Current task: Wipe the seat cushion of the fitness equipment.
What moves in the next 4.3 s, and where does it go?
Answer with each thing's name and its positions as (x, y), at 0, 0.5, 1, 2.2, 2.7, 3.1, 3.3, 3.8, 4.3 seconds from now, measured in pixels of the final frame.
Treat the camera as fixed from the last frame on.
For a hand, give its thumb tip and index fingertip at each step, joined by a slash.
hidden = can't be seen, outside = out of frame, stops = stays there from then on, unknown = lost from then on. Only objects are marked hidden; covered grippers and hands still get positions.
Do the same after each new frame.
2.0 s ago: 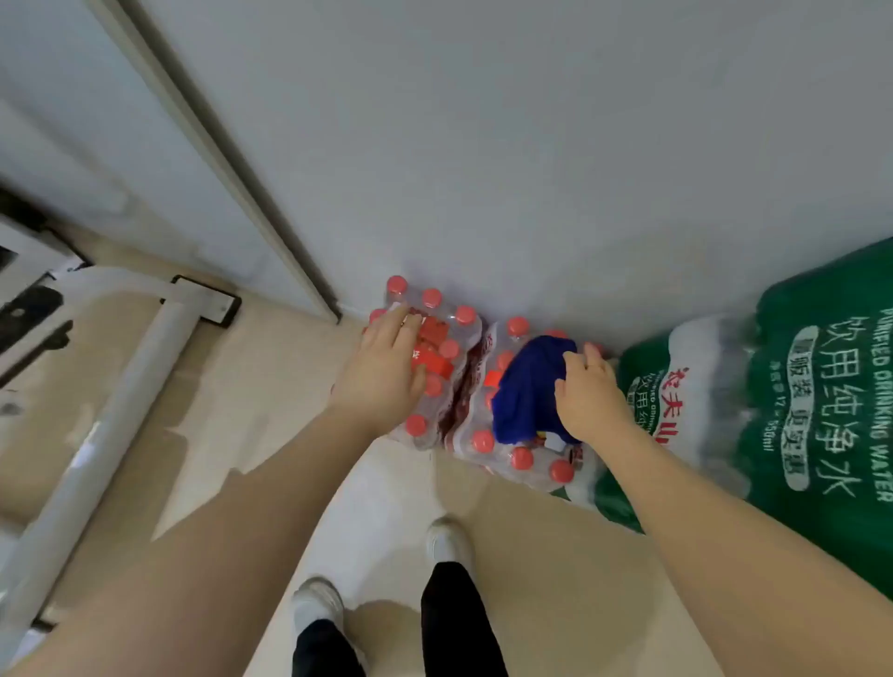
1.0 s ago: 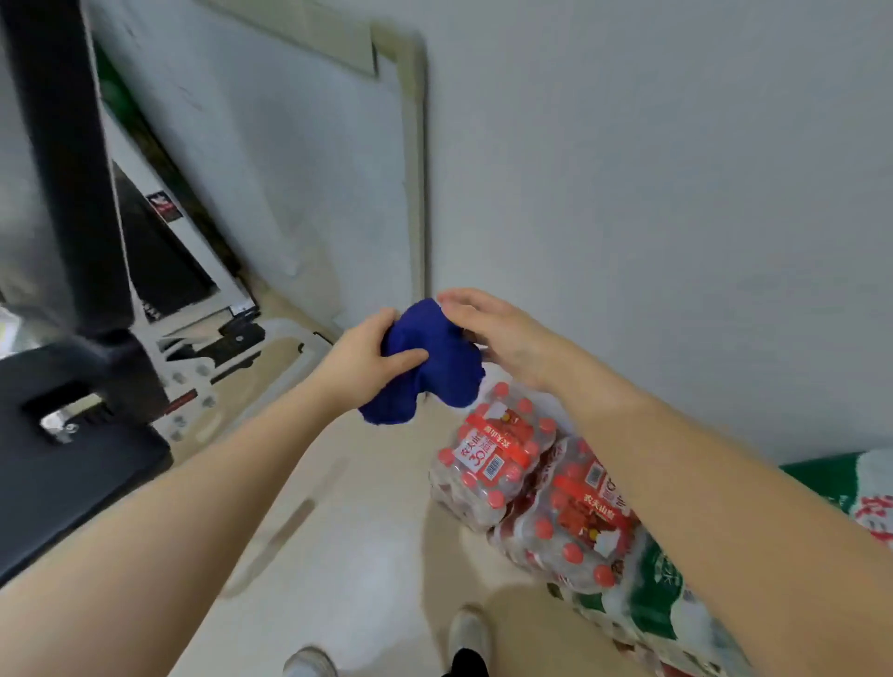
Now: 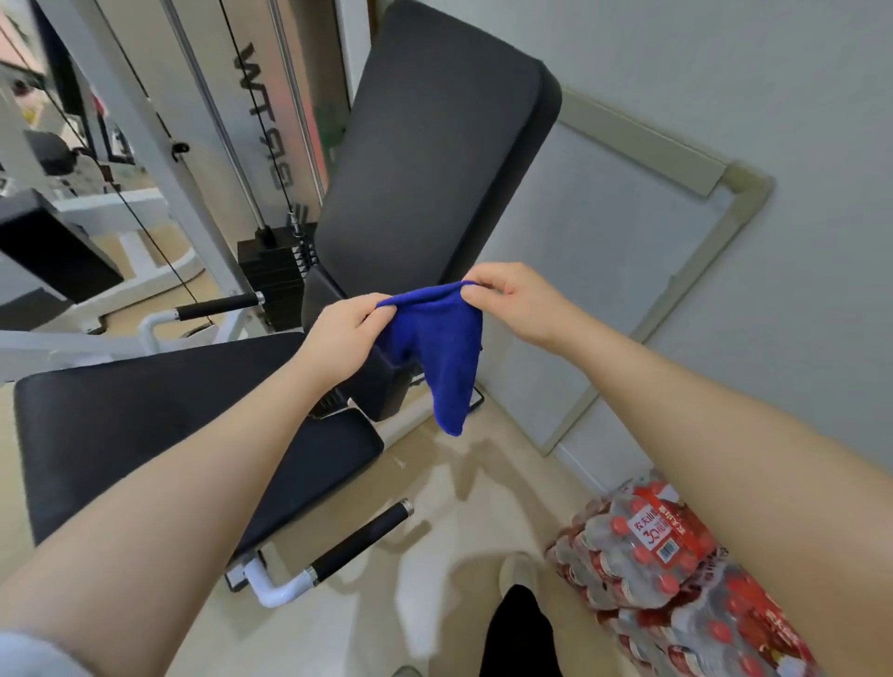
blue towel: (440, 346) (374, 295) (276, 313) (277, 342) (282, 328) (267, 336) (284, 333) (290, 350) (277, 350)
left hand: (388, 302)/(410, 308) (317, 223)/(333, 235) (254, 296)/(257, 295) (270, 384)/(240, 353) (268, 391)/(238, 359) (269, 400)/(237, 372) (268, 396)/(237, 367) (264, 387)/(229, 359) (262, 414)/(226, 396)
right hand: (467, 290)/(467, 308) (390, 277)/(396, 288) (269, 285)/(248, 281) (278, 352)/(257, 330) (277, 335)/(264, 321) (267, 350)/(249, 333) (278, 346)/(274, 324) (270, 359)/(263, 337) (276, 366)/(253, 344)

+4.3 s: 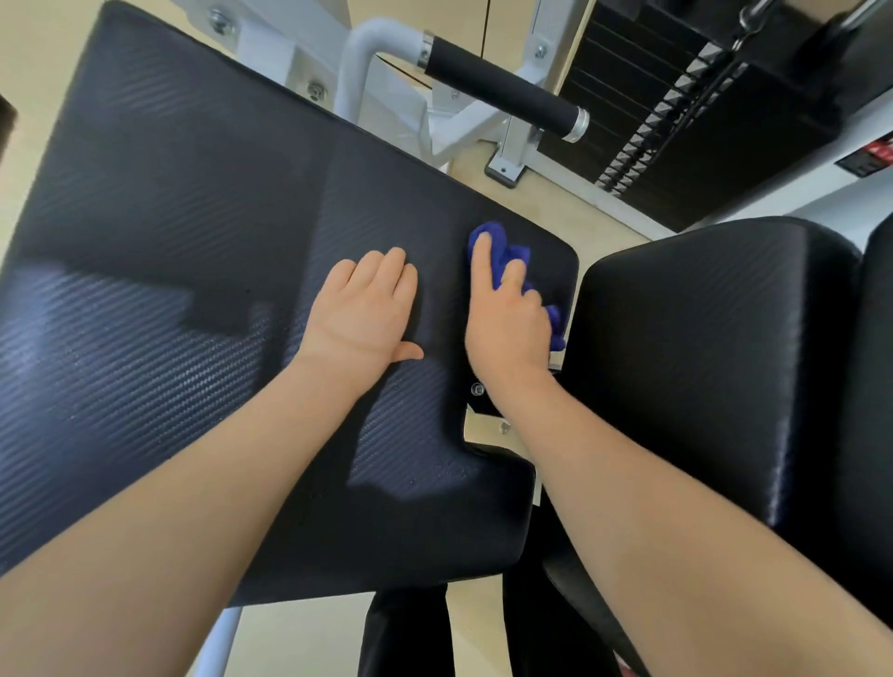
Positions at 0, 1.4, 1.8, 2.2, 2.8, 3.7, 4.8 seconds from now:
blue towel: (513, 275) (453, 237) (475, 270) (466, 267) (436, 218) (386, 262) (307, 185)
left hand: (406, 370)/(383, 288) (415, 355)/(389, 241) (385, 338)/(335, 214) (386, 336)/(335, 216) (388, 332)/(332, 209) (331, 332)/(175, 242) (331, 333)/(181, 244)
right hand: (488, 300)/(490, 229) (464, 268)/(424, 207) (429, 302)/(389, 262) (404, 302)/(377, 256) (443, 252)/(394, 209) (336, 305)/(292, 292) (321, 205)/(276, 168)

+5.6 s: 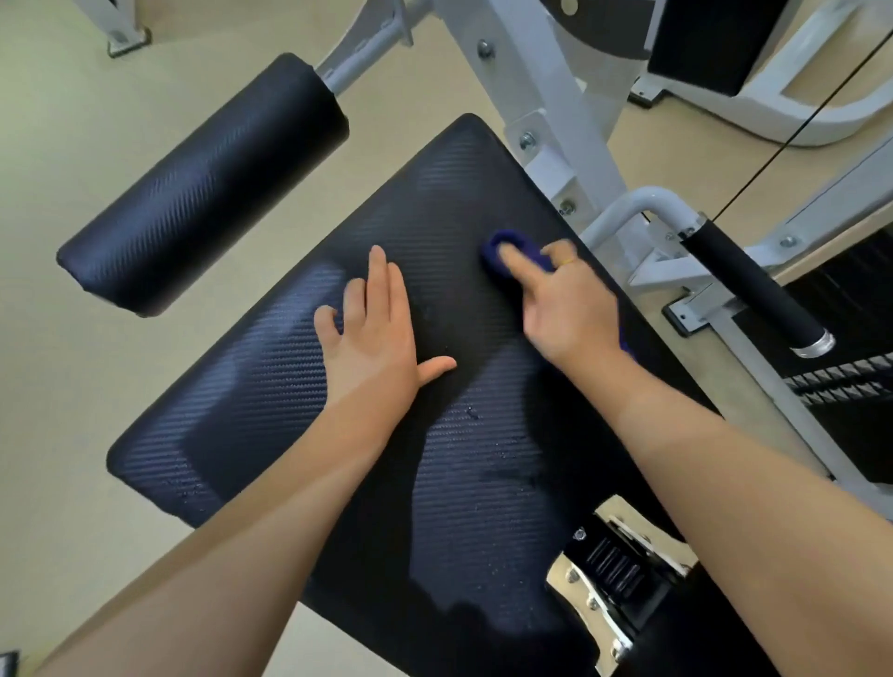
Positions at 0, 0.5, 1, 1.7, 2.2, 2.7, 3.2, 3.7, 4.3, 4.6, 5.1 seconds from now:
blue towel: (530, 265) (494, 255) (508, 180) (437, 256) (453, 161) (454, 148) (422, 186) (414, 261) (400, 331) (416, 236) (407, 271)
left hand: (452, 355)/(387, 257) (453, 356)/(380, 248) (415, 315)/(379, 247) (404, 310)/(342, 225) (404, 306)/(339, 222) (404, 313)/(334, 229) (376, 341)/(286, 245) (372, 402)/(277, 285) (369, 399)/(268, 292) (370, 394)/(272, 288) (374, 419)/(280, 339)
right hand: (526, 279)/(504, 235) (491, 284)/(462, 244) (508, 204)/(484, 160) (390, 259)/(354, 213) (462, 180)/(434, 149) (457, 176)/(432, 148) (426, 211)/(406, 178) (376, 253)/(355, 219) (343, 343)/(303, 306) (424, 266)/(396, 228) (416, 312)/(385, 263)

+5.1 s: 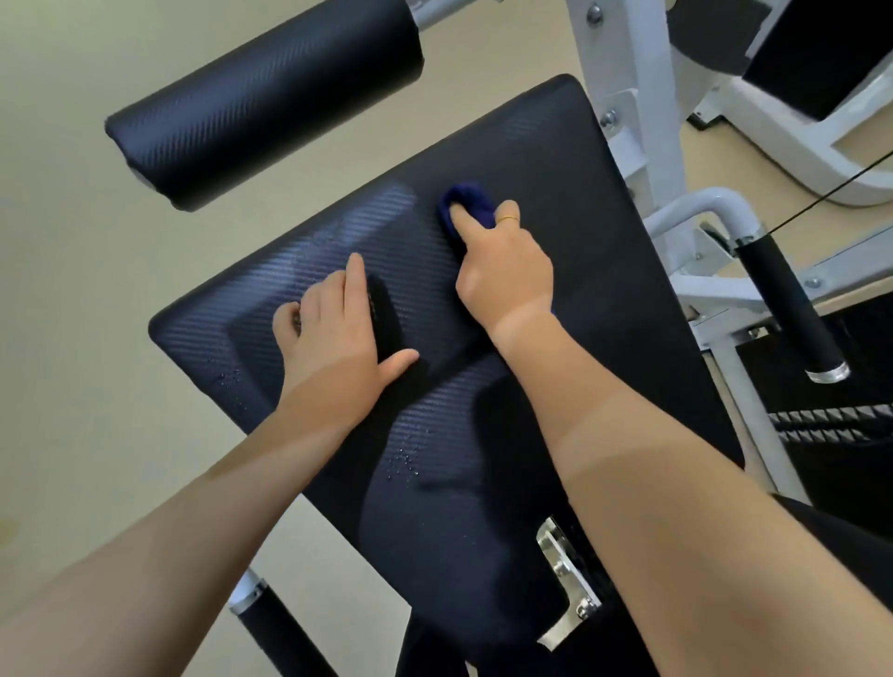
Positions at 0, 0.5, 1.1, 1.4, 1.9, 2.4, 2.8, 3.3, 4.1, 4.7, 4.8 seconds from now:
blue towel: (477, 214) (477, 249) (462, 344) (511, 290) (513, 320) (517, 368) (581, 355) (586, 387) (584, 411) (563, 545) (561, 538)
left hand: (419, 347)/(348, 247) (418, 400)/(362, 277) (414, 398)/(363, 285) (415, 400)/(364, 288) (414, 395)/(378, 297) (464, 455)/(411, 351) (467, 487)/(424, 382) (467, 486)/(426, 381) (469, 487)/(426, 381) (426, 515)/(461, 451) (417, 547)/(459, 467)
right hand: (477, 256)/(457, 202) (483, 295)/(452, 234) (459, 374)/(426, 329) (514, 326)/(497, 268) (500, 384)/(486, 329) (517, 416)/(505, 350) (586, 398)/(573, 334) (581, 435)/(578, 367) (585, 467)/(578, 392) (532, 581)/(571, 532) (522, 563)/(571, 520)

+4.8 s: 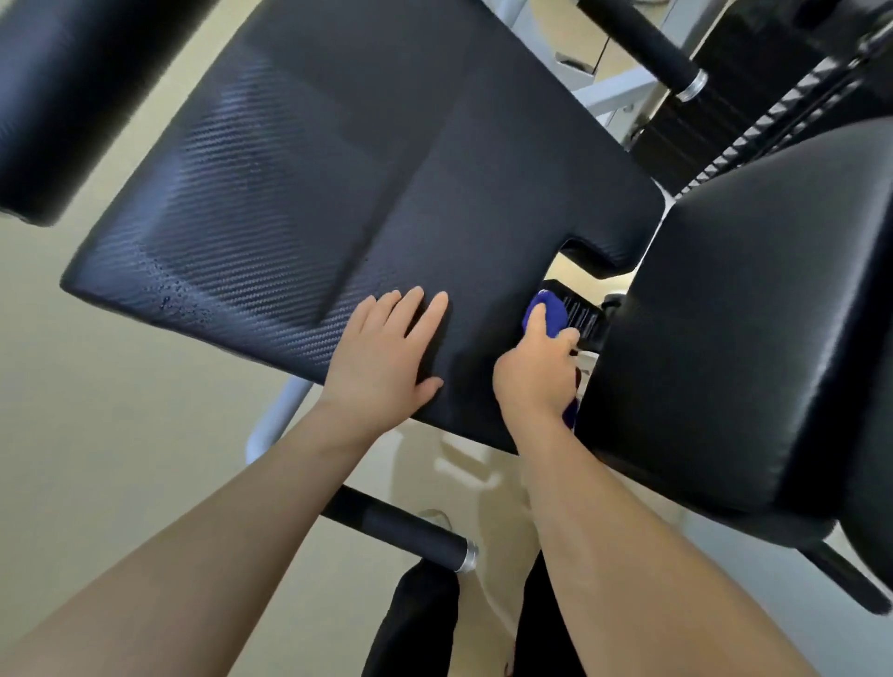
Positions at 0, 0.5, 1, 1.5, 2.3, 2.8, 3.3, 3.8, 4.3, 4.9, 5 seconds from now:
blue towel: (548, 318) (521, 329) (457, 361) (434, 374) (420, 291) (395, 250) (431, 243) (388, 227) (330, 300) (274, 322) (209, 272)
left hand: (433, 378)/(434, 291) (427, 423)/(434, 316) (419, 410)/(395, 305) (417, 398)/(378, 291) (371, 392)/(267, 305) (368, 393)/(267, 308) (369, 405)/(263, 321) (371, 418)/(266, 337) (229, 355)/(170, 333) (124, 381)/(194, 336) (113, 376)/(189, 335)
right hand: (527, 355)/(550, 302) (496, 363)/(526, 308) (433, 389)/(448, 326) (439, 405)/(419, 340) (428, 308)/(402, 268) (411, 269)/(363, 237) (427, 222)/(397, 173) (388, 240)/(361, 195) (298, 325)/(252, 306) (237, 343)/(176, 341) (218, 280)/(148, 258)

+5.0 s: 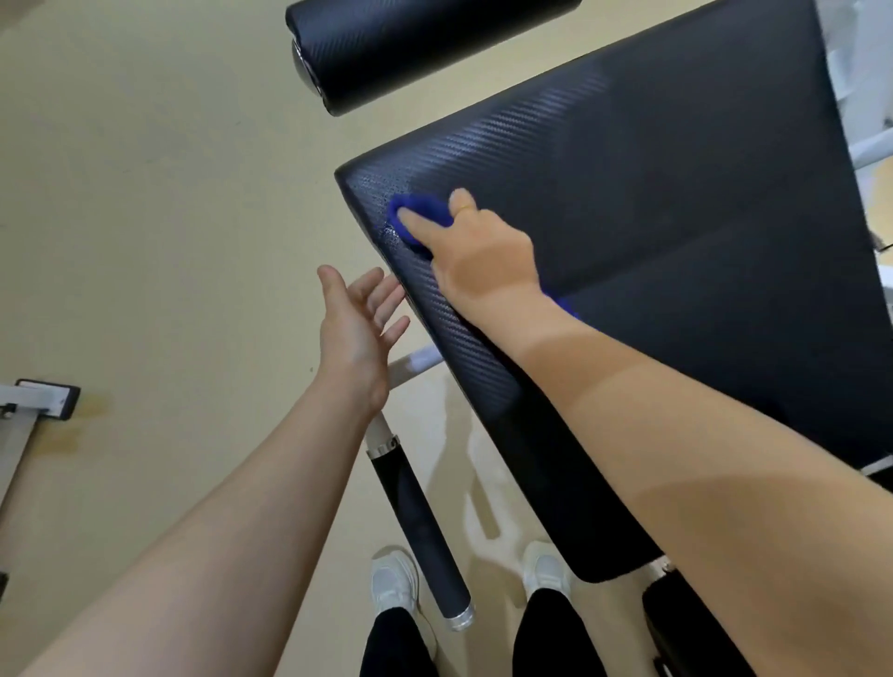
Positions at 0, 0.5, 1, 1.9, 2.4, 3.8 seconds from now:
blue towel: (440, 228) (423, 186) (454, 114) (595, 66) (591, 70) (537, 245)
left hand: (326, 262)/(388, 264) (319, 235)/(365, 229) (328, 185)/(337, 184) (474, 220)/(450, 151) (478, 226)/(449, 197) (381, 224)/(334, 197)
right hand: (442, 238)/(407, 190) (429, 207)/(399, 150) (462, 142)/(445, 109) (603, 88)/(586, 67) (598, 108)/(584, 66) (468, 222)/(459, 169)

